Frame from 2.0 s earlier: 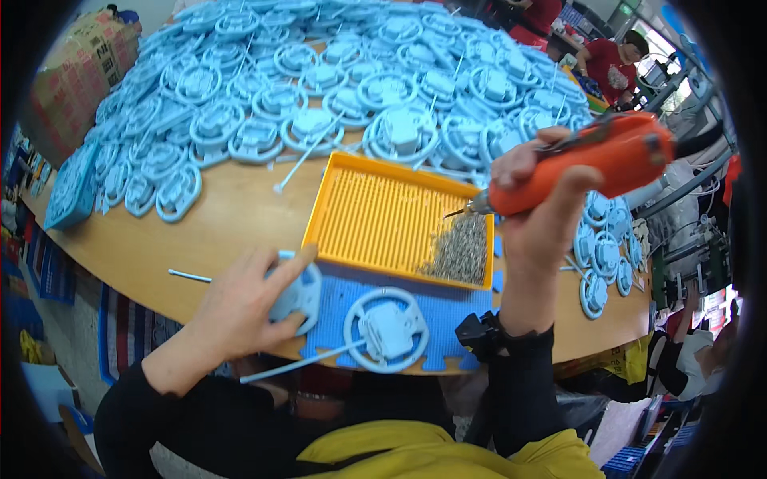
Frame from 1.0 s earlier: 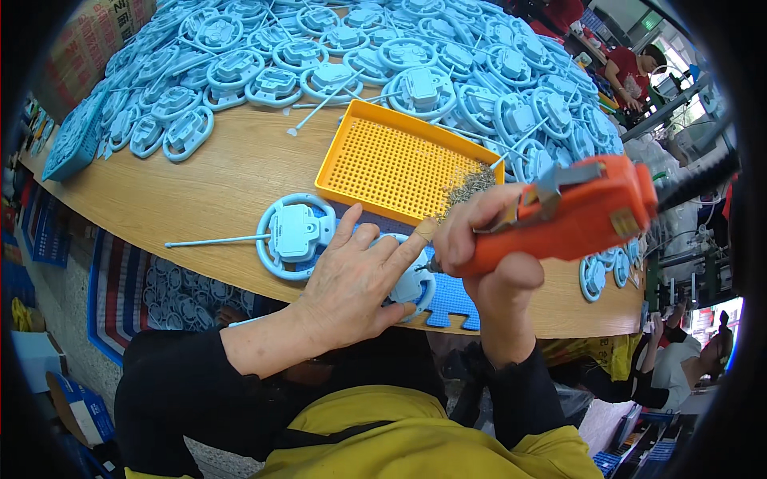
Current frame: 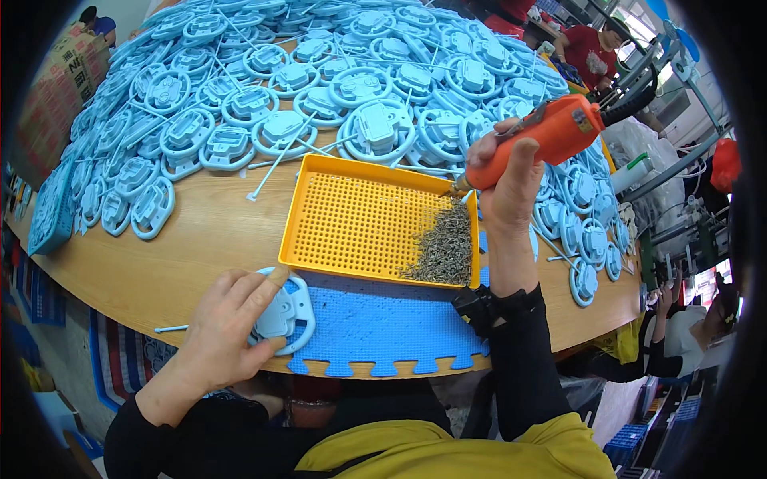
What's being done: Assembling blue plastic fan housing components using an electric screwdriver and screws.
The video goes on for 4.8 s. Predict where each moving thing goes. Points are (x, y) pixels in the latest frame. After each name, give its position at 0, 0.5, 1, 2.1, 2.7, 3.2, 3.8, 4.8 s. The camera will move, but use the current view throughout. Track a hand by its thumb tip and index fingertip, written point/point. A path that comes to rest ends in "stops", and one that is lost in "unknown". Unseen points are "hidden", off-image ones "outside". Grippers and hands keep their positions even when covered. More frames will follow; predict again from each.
orange electric screwdriver: (535, 144) (567, 152) (600, 182) (624, 210) (627, 239) (474, 189) (404, 181) (368, 188)
blue round plastic housing with rod: (278, 311) (308, 322) (334, 331) (334, 331) (334, 331) (326, 323) (330, 311) (324, 327)
left hand: (281, 346)/(285, 271) (382, 325)/(391, 265) (441, 237)/(439, 228) (445, 260)/(444, 251) (433, 287)/(438, 253) (306, 372)/(325, 310) (313, 349)/(325, 297) (321, 352)/(323, 278)
right hand: (532, 146)/(500, 128) (591, 169)/(529, 126) (638, 214)/(569, 158) (634, 252)/(567, 185) (628, 298)/(558, 209) (426, 272)/(421, 177) (378, 261)/(370, 211) (353, 266)/(317, 162)

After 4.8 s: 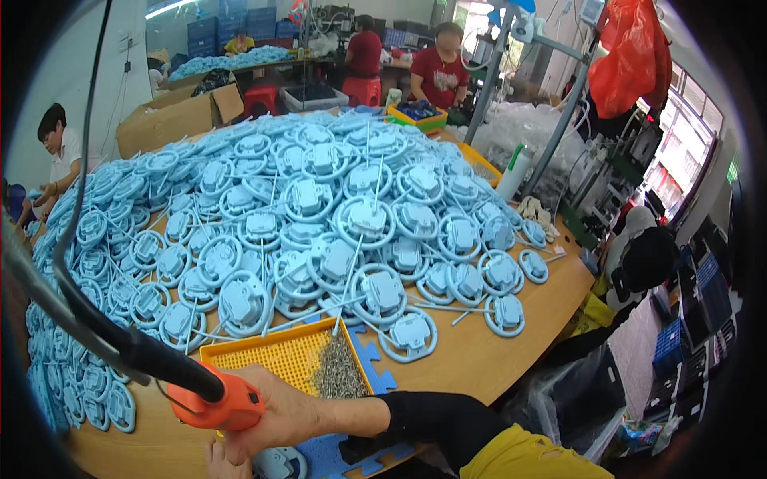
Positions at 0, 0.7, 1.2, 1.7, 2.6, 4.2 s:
right hand: (231, 451)/(185, 397) (227, 440)/(215, 410) (227, 444)/(212, 413) (227, 449)/(211, 415) stops

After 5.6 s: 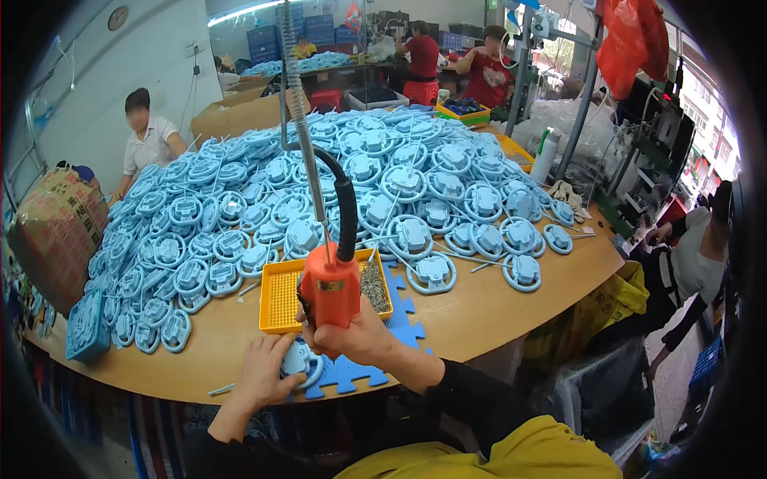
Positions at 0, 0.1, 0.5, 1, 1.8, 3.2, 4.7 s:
orange electric screwdriver: (331, 289) (332, 297) (341, 303) (356, 300) (358, 307) (288, 297) (296, 267)
right hand: (309, 334)/(308, 324) (313, 342)/(311, 333) (318, 338)/(316, 329) (336, 325)/(323, 314) (353, 336)/(329, 310) (281, 327)/(276, 303) (272, 297)/(279, 285)

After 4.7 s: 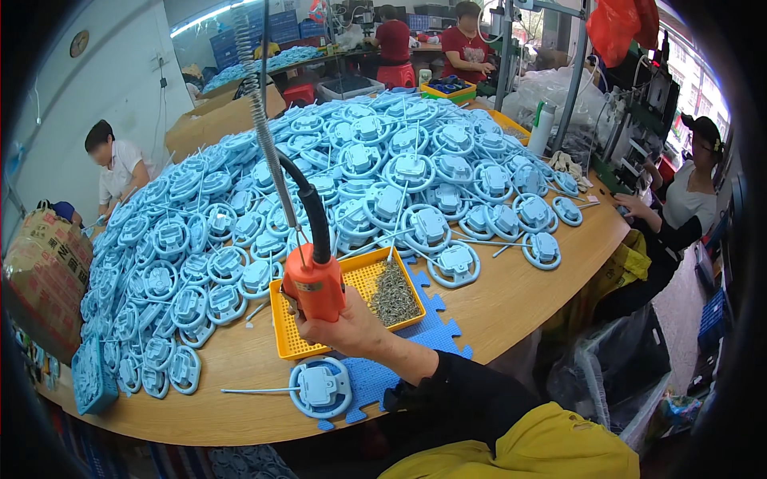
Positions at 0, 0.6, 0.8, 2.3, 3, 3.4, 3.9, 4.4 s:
orange electric screwdriver: (314, 285) (318, 285) (321, 281) (347, 279) (354, 286) (348, 283) (390, 264) (397, 253)
blue round plastic housing with rod: (304, 249) (304, 249) (304, 249) (304, 249) (304, 249) (304, 249) (304, 249) (295, 203)
right hand: (293, 326)/(296, 309) (297, 328)/(296, 307) (303, 326)/(298, 304) (331, 324)/(323, 289) (339, 323)/(329, 284) (333, 325)/(322, 278) (374, 313)/(356, 266) (370, 305)/(360, 264)

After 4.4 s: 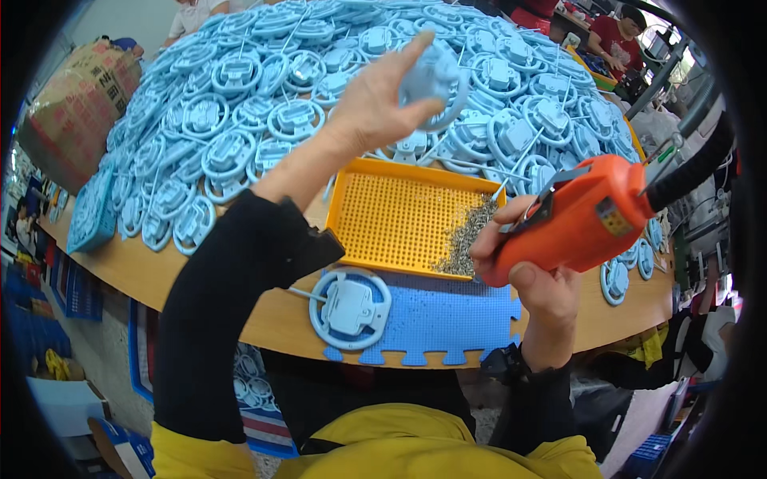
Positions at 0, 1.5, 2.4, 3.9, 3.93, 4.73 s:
orange electric screwdriver: (569, 223) (524, 149) (514, 282) (445, 225) (449, 223) (411, 268)
blue round plastic housing with rod: (431, 84) (392, 314) (390, 322) hidden hidden hidden
left hand: (432, 108)/(426, 39) (408, 341)/(398, 274) (405, 339)/(391, 268) (242, 366)/(210, 343) (256, 368)/(226, 342) (437, 300)/(422, 242)
right hand: (511, 271)/(503, 202) (493, 149)/(492, 140) (474, 333)/(452, 257) (388, 266)/(392, 228) (393, 265)/(398, 225) (391, 319)/(374, 238)

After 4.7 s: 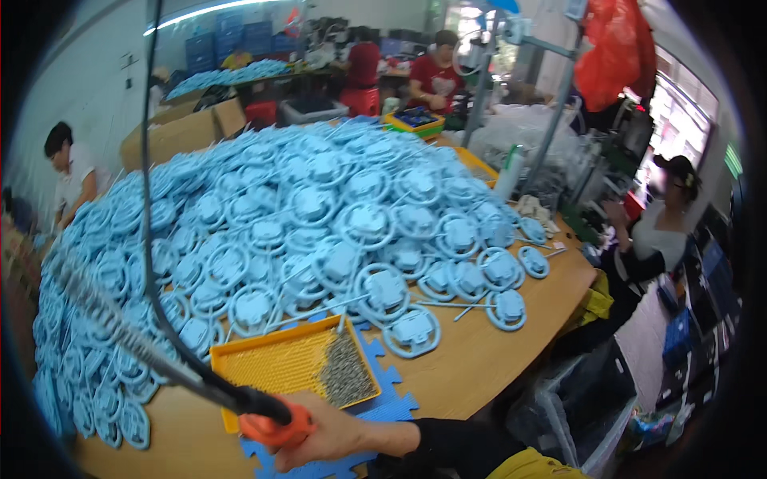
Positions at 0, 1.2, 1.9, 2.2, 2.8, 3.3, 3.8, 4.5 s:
orange electric screwdriver: (277, 428) (371, 333) (339, 289) (335, 287) (349, 293) (349, 297) (356, 310) (323, 448)
blue round plastic housing with rod: (225, 266) (239, 263) (293, 457) (294, 454) (187, 407) (123, 329) stops
blue round plastic housing with rod: (198, 335) (198, 335) (198, 335) (198, 335) (198, 335) (210, 331) (189, 424) (299, 451)
left hand: (332, 427)/(301, 386) (230, 282)/(239, 257) (283, 444)/(286, 445) (280, 466)/(257, 436) (193, 430)/(159, 386) (223, 351)/(215, 300) (221, 440)/(192, 382) (325, 465)/(278, 430)
right hand: (279, 465)/(242, 416) (373, 381)/(328, 342) (314, 305)/(314, 281) (307, 301)/(310, 279) (333, 307)/(331, 273) (340, 327)/(331, 280) (359, 342)/(330, 292) outside/(291, 419)

